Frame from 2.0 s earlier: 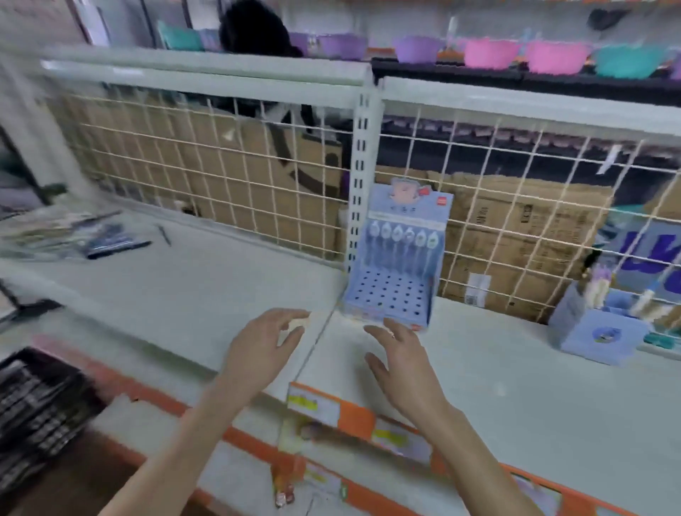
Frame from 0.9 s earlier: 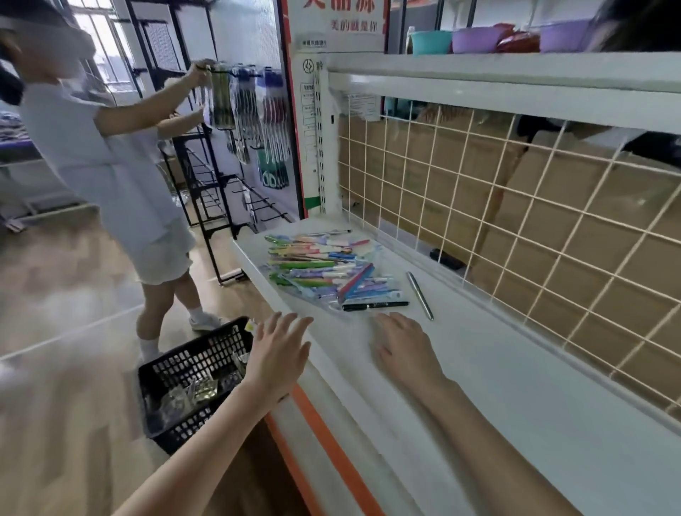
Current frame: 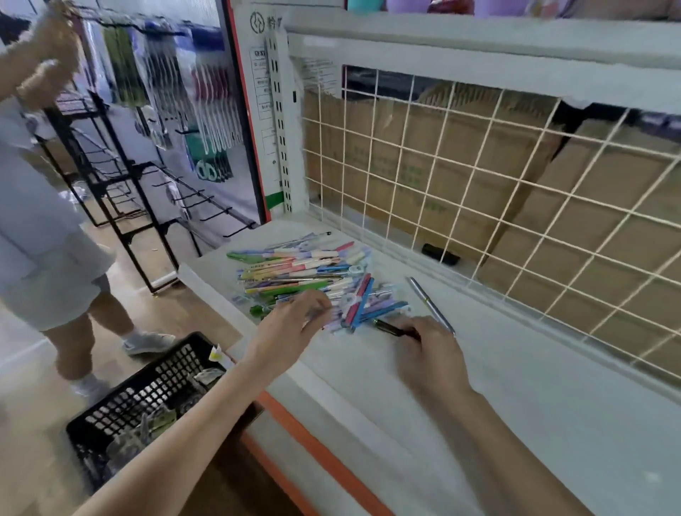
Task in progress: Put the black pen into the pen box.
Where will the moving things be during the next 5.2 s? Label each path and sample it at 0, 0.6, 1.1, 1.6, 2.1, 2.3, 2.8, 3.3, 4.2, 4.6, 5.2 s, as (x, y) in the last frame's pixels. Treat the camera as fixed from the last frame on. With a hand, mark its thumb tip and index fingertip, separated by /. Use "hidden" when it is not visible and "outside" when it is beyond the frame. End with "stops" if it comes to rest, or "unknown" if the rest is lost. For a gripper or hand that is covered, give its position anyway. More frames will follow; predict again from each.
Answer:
black pen: (398, 332) (549, 485) outside hidden outside outside outside outside outside outside outside
white pen with oval topper: hidden (451, 432) outside outside outside outside outside outside outside stops
left hand: (329, 311)/(329, 304) (476, 432)/(470, 360) outside outside outside outside outside outside outside outside outside
right hand: (409, 342)/(395, 328) (558, 480)/(558, 453) outside unknown

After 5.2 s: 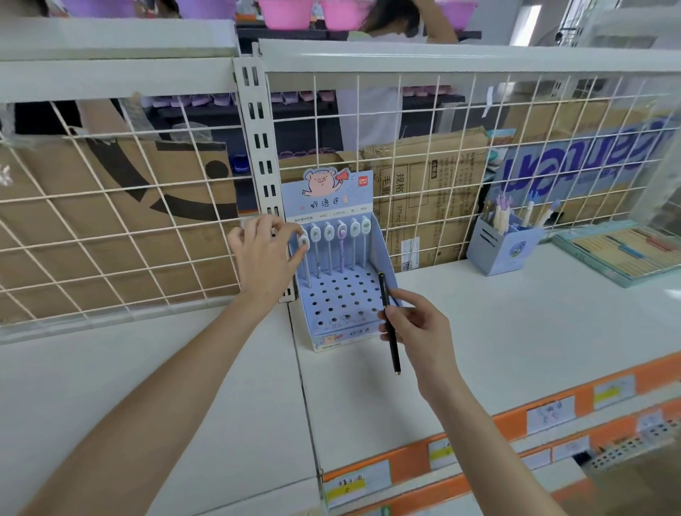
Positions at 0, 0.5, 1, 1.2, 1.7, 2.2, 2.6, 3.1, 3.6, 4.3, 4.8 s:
black pen: (389, 323) (424, 341) (524, 345) (603, 340) outside outside (669, 229) (672, 240) (662, 244) stops
left hand: (301, 244)/(292, 233) (304, 244)/(294, 228) (506, 296)/(527, 289) (570, 299)/(587, 296) (672, 242)/outside (675, 215)/(678, 210) (638, 212)/(642, 208) (642, 222)/(652, 218) (641, 226)/(639, 224) (644, 226)/(641, 225) (647, 230)/(647, 230)
right hand: (390, 310)/(385, 291) (426, 327)/(423, 307) (523, 332)/(519, 314) (600, 339)/(598, 322) outside outside outside outside outside outside outside

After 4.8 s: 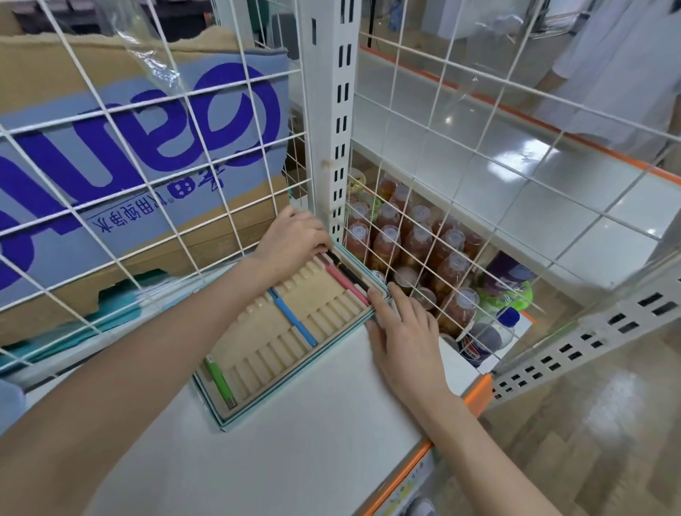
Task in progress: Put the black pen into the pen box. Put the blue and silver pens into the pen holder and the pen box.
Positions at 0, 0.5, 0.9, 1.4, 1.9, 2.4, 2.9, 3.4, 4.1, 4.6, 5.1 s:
left hand: (329, 247)/(332, 244) (317, 251)/(320, 252) (317, 249)/(326, 250) (247, 366)/(196, 317) (259, 412)/(204, 362) outside unknown
right hand: (374, 315)/(376, 294) (374, 316)/(374, 294) (373, 317)/(375, 298) (373, 340)/(375, 308) (380, 320)/(375, 285) (293, 479)/(251, 423) unknown

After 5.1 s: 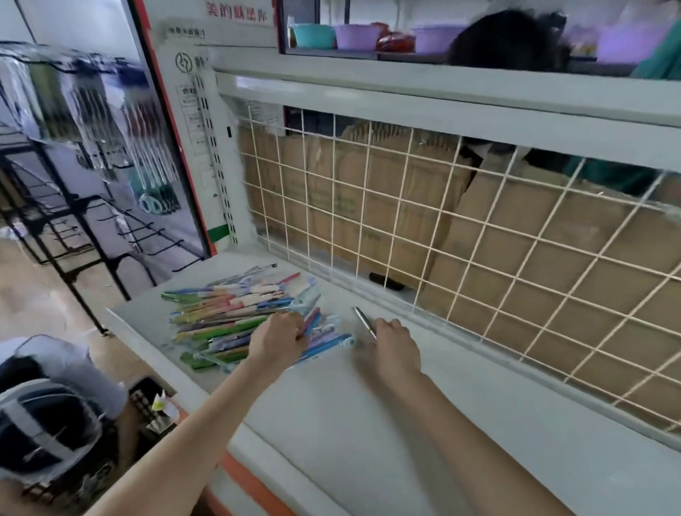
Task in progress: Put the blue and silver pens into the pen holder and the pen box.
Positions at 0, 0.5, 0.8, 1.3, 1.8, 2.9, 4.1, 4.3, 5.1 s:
silver metal pen: (368, 327) (369, 329) (389, 352) (584, 431) outside hidden outside outside outside
blue pen: (311, 325) (328, 326) (339, 327) (512, 377) outside hidden outside outside hidden
left hand: (306, 330)/(298, 330) (325, 328)/(317, 320) (347, 326)/(342, 325) (518, 373)/(518, 333) outside unknown
right hand: (381, 343)/(375, 327) (378, 354)/(376, 331) (395, 360)/(382, 356) (576, 430)/(595, 400) outside unknown

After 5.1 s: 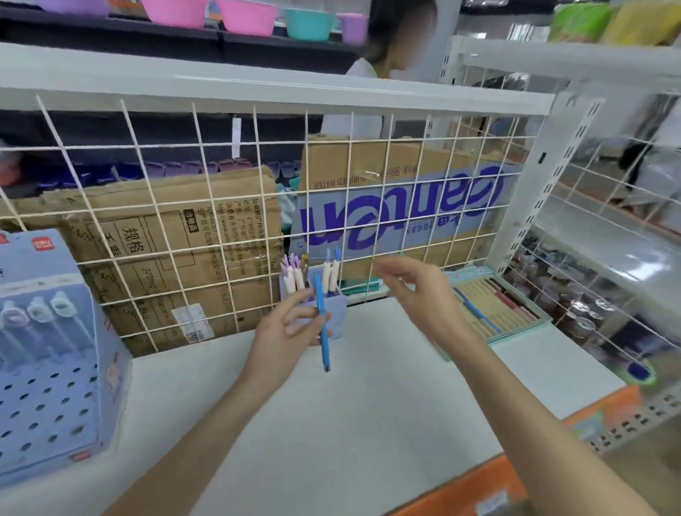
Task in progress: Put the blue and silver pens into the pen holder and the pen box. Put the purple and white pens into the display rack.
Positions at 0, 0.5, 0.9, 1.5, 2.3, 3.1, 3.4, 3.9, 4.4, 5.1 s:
blue pen: (321, 321) (439, 342) (502, 288) (488, 299) (481, 311) (478, 315) (479, 315) (485, 310) (485, 310) hidden
left hand: (325, 318)/(320, 292) (436, 337)/(430, 303) (472, 319)/(476, 295) (511, 344)/(493, 310) (504, 340)/(493, 318) (503, 339)/(491, 320) (502, 340)/(490, 319) (509, 338)/(504, 304) (217, 477)/(186, 434) unknown
right hand: (384, 276)/(373, 264) (442, 307)/(438, 289) (486, 261)/(490, 252) (470, 273)/(469, 268) (466, 288)/(459, 286) (461, 291)/(456, 285) (461, 290)/(456, 285) (473, 283)/(462, 274) (294, 412)/(269, 381) outside

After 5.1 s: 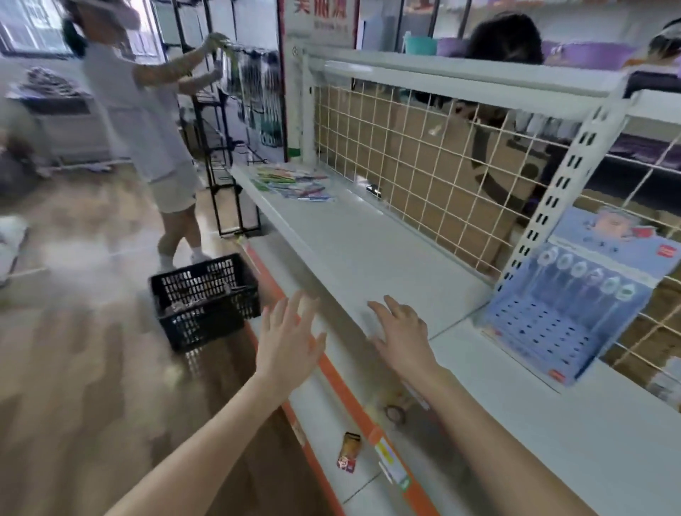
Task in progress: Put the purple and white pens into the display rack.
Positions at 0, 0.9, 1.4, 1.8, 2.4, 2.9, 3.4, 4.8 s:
purple pen with oval topper: hidden hidden (321, 195) (321, 195) (321, 195) (318, 193) (363, 201) (481, 269)
pale blue-white pen with oval topper: hidden (319, 198) (319, 198) (322, 197) (324, 195) (333, 198) (381, 193) (557, 257)
left hand: (321, 343)/(311, 311) (299, 223)/(295, 215) (310, 202)/(314, 202) (311, 198)/(314, 203) (310, 197)/(313, 197) (321, 188)/(325, 183) (363, 196)/(375, 175) (494, 253)/(495, 229)
right hand: (369, 330)/(369, 296) (335, 226)/(341, 212) (336, 206)/(343, 202) (335, 204)/(335, 195) (341, 201)/(343, 195) (359, 198)/(359, 193) (409, 192)/(412, 186) (594, 250)/(600, 243)

